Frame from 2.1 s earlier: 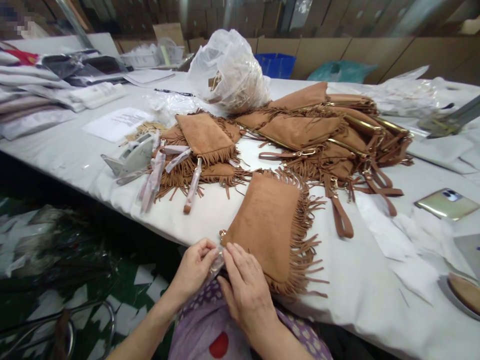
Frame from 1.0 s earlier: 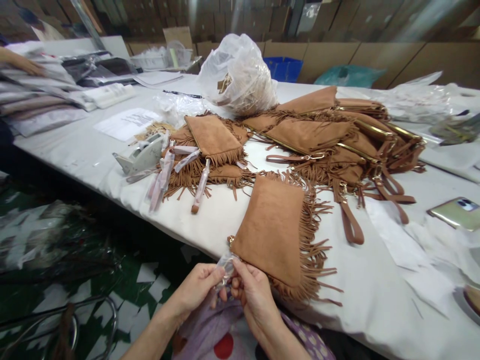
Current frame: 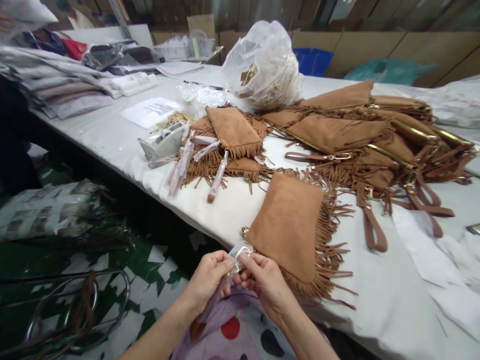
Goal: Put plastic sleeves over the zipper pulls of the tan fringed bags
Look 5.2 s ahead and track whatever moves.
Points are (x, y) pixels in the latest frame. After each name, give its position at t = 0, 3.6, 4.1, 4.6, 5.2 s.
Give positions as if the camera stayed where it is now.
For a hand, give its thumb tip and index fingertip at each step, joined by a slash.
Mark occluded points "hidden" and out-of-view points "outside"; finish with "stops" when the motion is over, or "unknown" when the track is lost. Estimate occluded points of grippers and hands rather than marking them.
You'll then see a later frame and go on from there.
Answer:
long clear plastic strap sleeve: (227, 275) hidden (250, 268) (248, 270) (252, 274)
right hand: (239, 255)/(237, 264) outside (277, 289)/(274, 301) (249, 266)/(251, 282) (251, 271)/(260, 288)

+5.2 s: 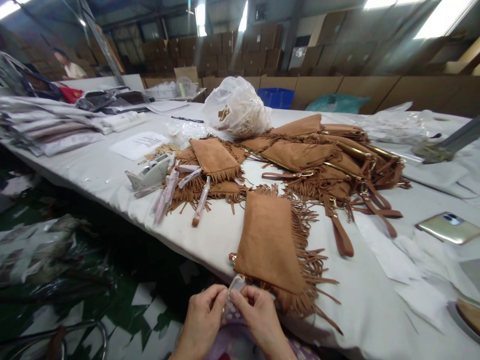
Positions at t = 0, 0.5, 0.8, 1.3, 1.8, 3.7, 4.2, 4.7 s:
tan fringed bag: (269, 240) (269, 240) (269, 240) (273, 247) (278, 259) hidden hidden hidden
long clear plastic strap sleeve: (233, 293) (233, 295) (235, 297) (236, 321) (261, 349) hidden hidden hidden
left hand: (229, 289)/(231, 298) (234, 290)/(233, 303) (236, 294)/(234, 307) (241, 300)/(234, 306) (248, 272)/(257, 292) unknown
right hand: (231, 289)/(241, 308) (251, 299)/(249, 293) (237, 295)/(238, 282) (241, 290)/(235, 297) (257, 315)/(240, 318) outside (470, 288)/outside (422, 274)/(422, 290)

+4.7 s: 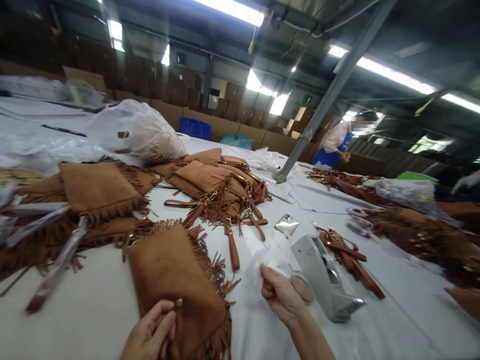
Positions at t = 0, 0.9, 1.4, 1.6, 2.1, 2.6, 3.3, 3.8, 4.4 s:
tan fringed bag: hidden (172, 275) (177, 275) (176, 274) (175, 284) (170, 280) (170, 278) (173, 278) (172, 288)
small translucent white wrapping sleeve: (264, 266) (215, 302) (254, 285) (262, 284) (246, 286) (209, 295) (197, 300) (193, 325) outside
translucent white wrapping strip: hidden (210, 260) hidden hidden hidden (265, 296) stops
right hand: (260, 265)/(264, 275) (223, 289)/(227, 296) (249, 291)/(251, 297) (265, 288)/(264, 287) (249, 285)/(251, 284) (211, 292)/(211, 290) (191, 306)/(188, 305) (170, 337)/(171, 335) outside

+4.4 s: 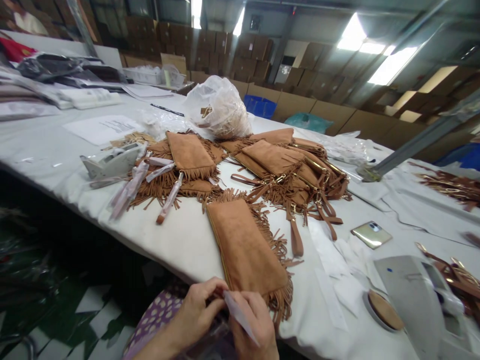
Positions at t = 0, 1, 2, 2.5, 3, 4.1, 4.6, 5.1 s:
small translucent white wrapping sleeve: (240, 315) (219, 305) (201, 307) (199, 309) (201, 319) (214, 291) (208, 299) (212, 297)
left hand: (225, 295)/(225, 296) (217, 292)/(215, 305) (217, 280)/(215, 299) (222, 288)/(221, 305) (224, 291)/(223, 304) (217, 291)/(215, 283) (217, 303)/(216, 299) (215, 296)/(211, 295)
right hand: (235, 308)/(228, 294) (236, 308)/(232, 293) (226, 290)/(223, 299) (222, 282)/(225, 293) (229, 278)/(217, 280) (221, 297)/(220, 296) (221, 292)/(216, 297) (227, 296)/(220, 305)

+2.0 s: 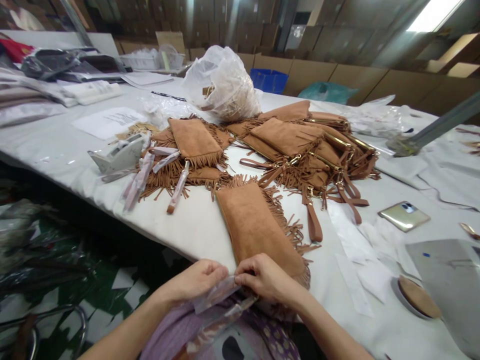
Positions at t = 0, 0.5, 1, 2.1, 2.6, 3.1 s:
small translucent white wrapping sleeve: (216, 294) (215, 295) (217, 305) (229, 279) (222, 286) (227, 285)
left hand: (231, 268)/(230, 286) (236, 277)/(236, 292) (238, 279)/(238, 290) (232, 278)/(228, 271) (232, 290)/(231, 286) (229, 284)/(226, 282)
right hand: (240, 278)/(237, 286) (236, 270)/(239, 280) (243, 267)/(230, 268) (235, 284)/(235, 283) (235, 280)/(231, 284) (242, 283)/(235, 292)

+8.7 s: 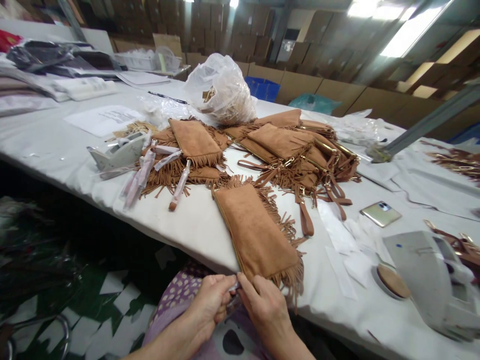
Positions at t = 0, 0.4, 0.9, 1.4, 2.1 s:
left hand: (239, 271)/(229, 287) (233, 279)/(233, 291) (233, 284)/(242, 277) (227, 313)/(240, 287) (257, 250)/(250, 246)
right hand: (242, 287)/(241, 277) (236, 282)/(238, 277) (238, 282)/(237, 278) (236, 282)/(235, 269) (314, 266)/(309, 264)

